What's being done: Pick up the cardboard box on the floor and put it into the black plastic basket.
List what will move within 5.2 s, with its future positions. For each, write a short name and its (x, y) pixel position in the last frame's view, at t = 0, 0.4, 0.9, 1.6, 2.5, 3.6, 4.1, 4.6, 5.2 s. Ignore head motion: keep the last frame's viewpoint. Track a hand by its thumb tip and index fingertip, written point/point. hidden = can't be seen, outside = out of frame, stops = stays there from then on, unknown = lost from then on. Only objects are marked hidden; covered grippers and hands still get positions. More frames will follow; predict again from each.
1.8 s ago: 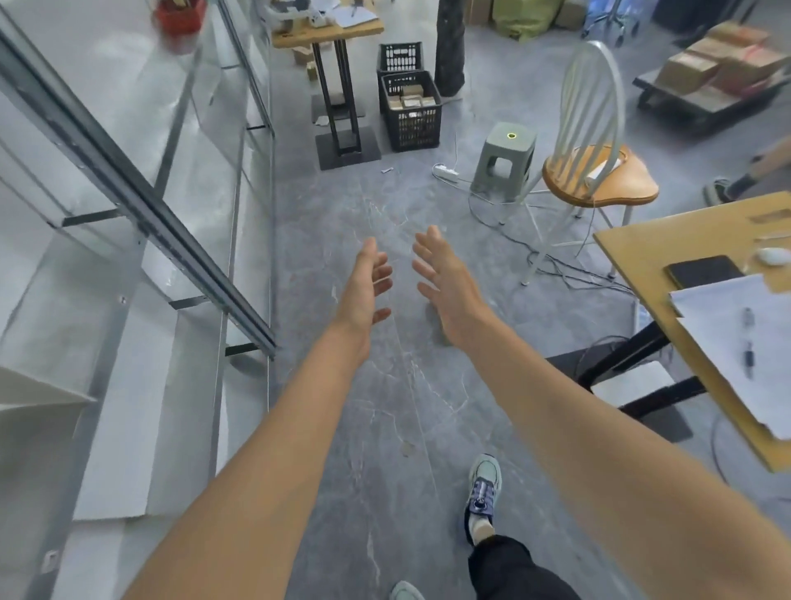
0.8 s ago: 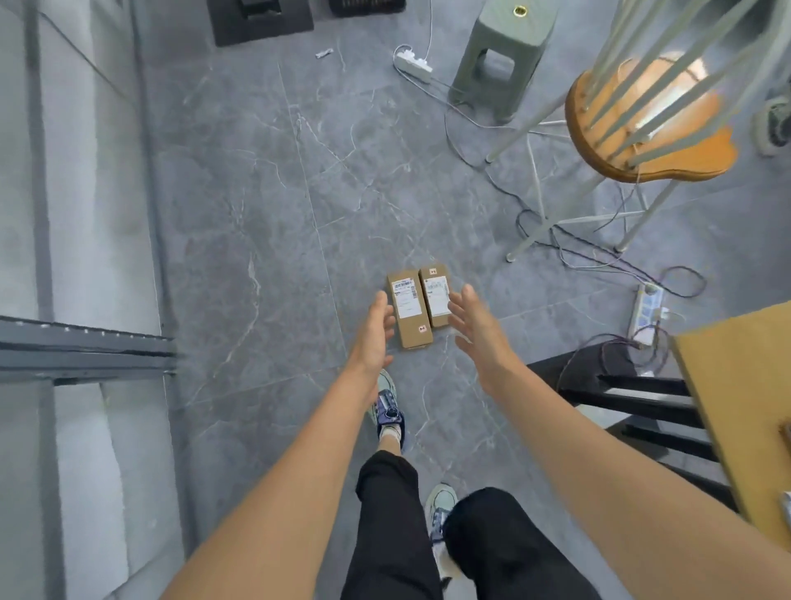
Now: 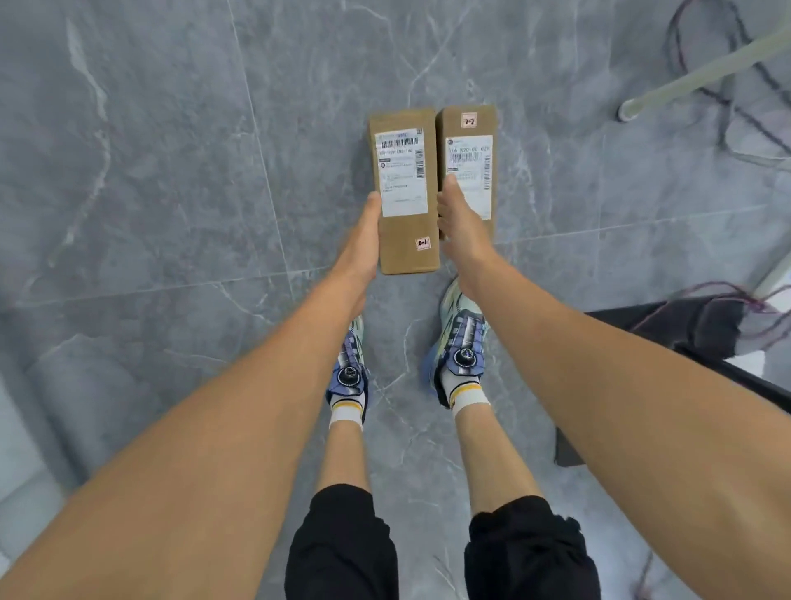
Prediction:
long cardboard box with white shipping label: (405, 192) (406, 193) (400, 191) outside hidden hidden hidden hidden hidden
left hand: (378, 199)/(400, 209) (377, 175)/(383, 182) (367, 176)/(396, 188) unknown
right hand: (443, 175)/(428, 189) (438, 172)/(414, 178) (422, 164)/(405, 175) unknown

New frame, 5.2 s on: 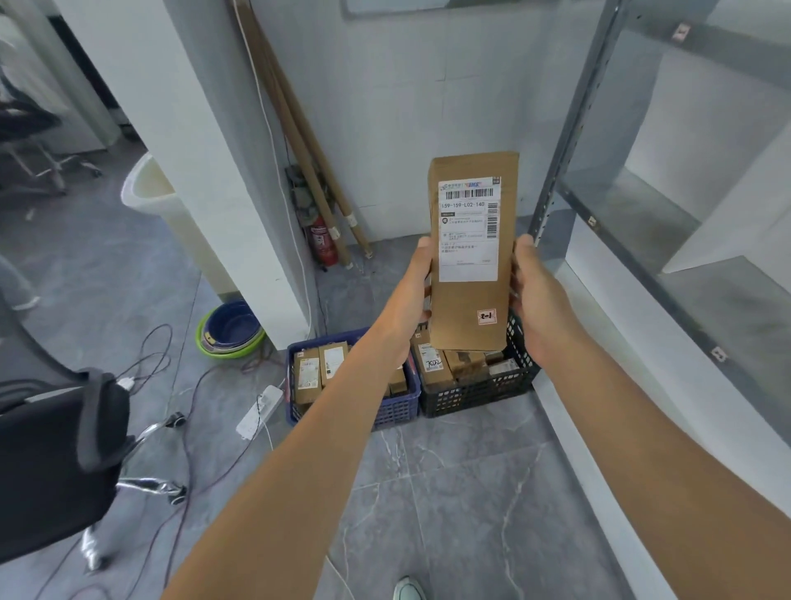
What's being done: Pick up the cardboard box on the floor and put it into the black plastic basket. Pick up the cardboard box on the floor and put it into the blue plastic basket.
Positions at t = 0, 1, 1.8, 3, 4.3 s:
long cardboard box with white shipping label: (471, 251) (517, 263) (506, 320) (489, 346) (502, 221)
left hand: (427, 239)/(444, 240) (505, 238)/(509, 258) (495, 293)/(494, 310) (489, 322)/(481, 335) (498, 137)/(500, 148)
right hand: (522, 240)/(487, 245) (546, 238)/(527, 249) (520, 299)/(509, 308) (496, 324)/(488, 330) (530, 132)/(529, 143)

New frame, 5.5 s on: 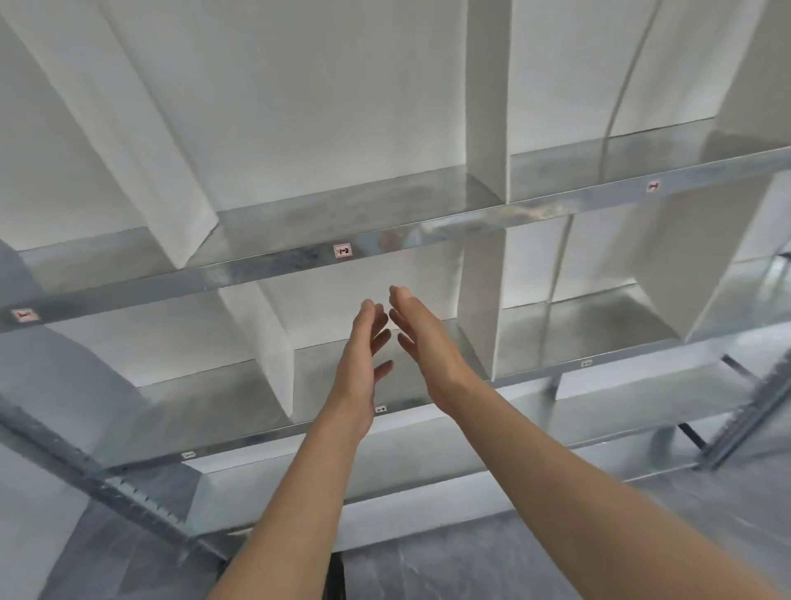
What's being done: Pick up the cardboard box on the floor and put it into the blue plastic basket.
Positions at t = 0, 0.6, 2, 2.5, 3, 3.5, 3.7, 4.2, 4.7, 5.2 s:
left hand: (371, 302)/(389, 304) (412, 294)/(432, 301) outside outside outside outside outside outside outside outside
right hand: (396, 292)/(388, 288) (443, 284)/(444, 286) outside outside outside outside outside outside outside outside

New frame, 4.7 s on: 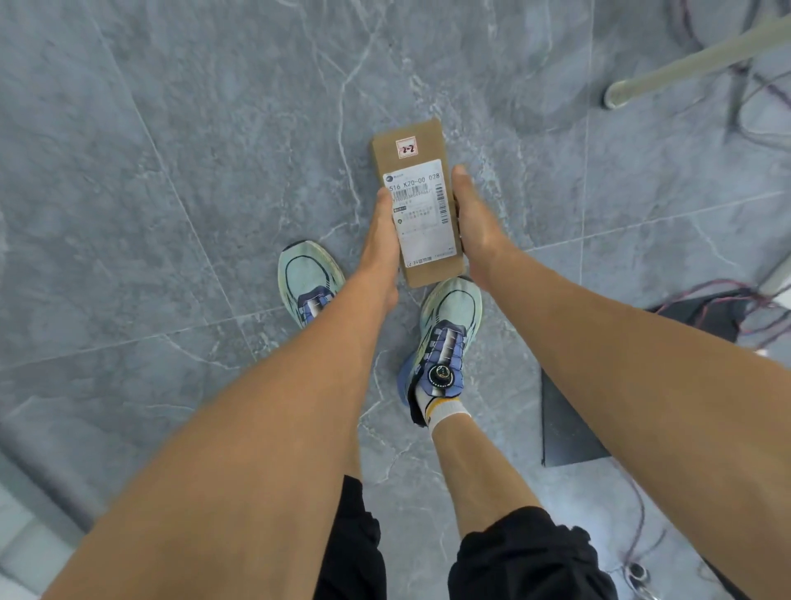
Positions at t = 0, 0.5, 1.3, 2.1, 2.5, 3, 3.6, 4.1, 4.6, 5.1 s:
smaller cardboard box with white label and 2-2 sticker: (418, 204) (323, 30) hidden hidden hidden hidden hidden outside outside outside
left hand: (384, 193)/(422, 203) outside unknown
right hand: (458, 164)/(415, 195) outside unknown

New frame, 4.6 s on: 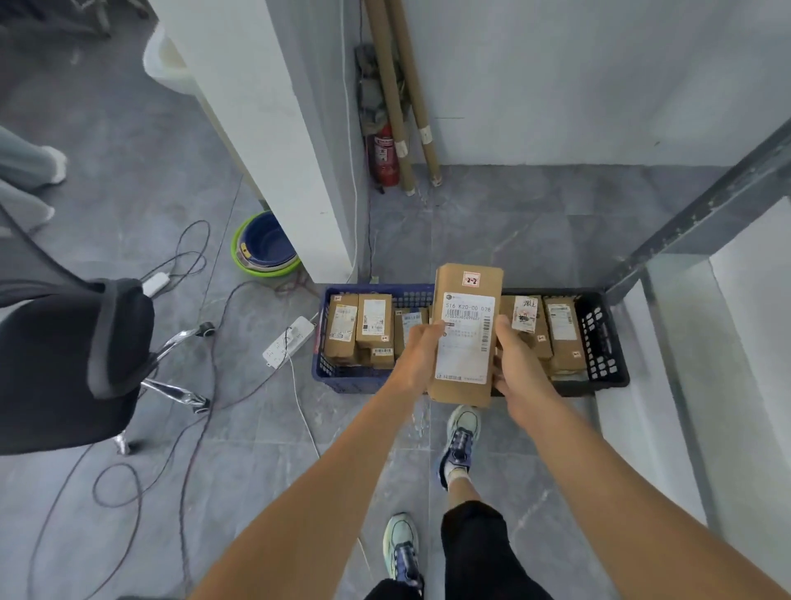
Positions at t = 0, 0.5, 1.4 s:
smaller cardboard box with white label and 2-2 sticker: (465, 334) (437, 296) (406, 314)
left hand: (443, 322)/(442, 332) (425, 274)/(430, 296) (405, 308)/(402, 321)
right hand: (499, 319)/(476, 326) (456, 289)/(446, 299) (420, 309)/(410, 314)

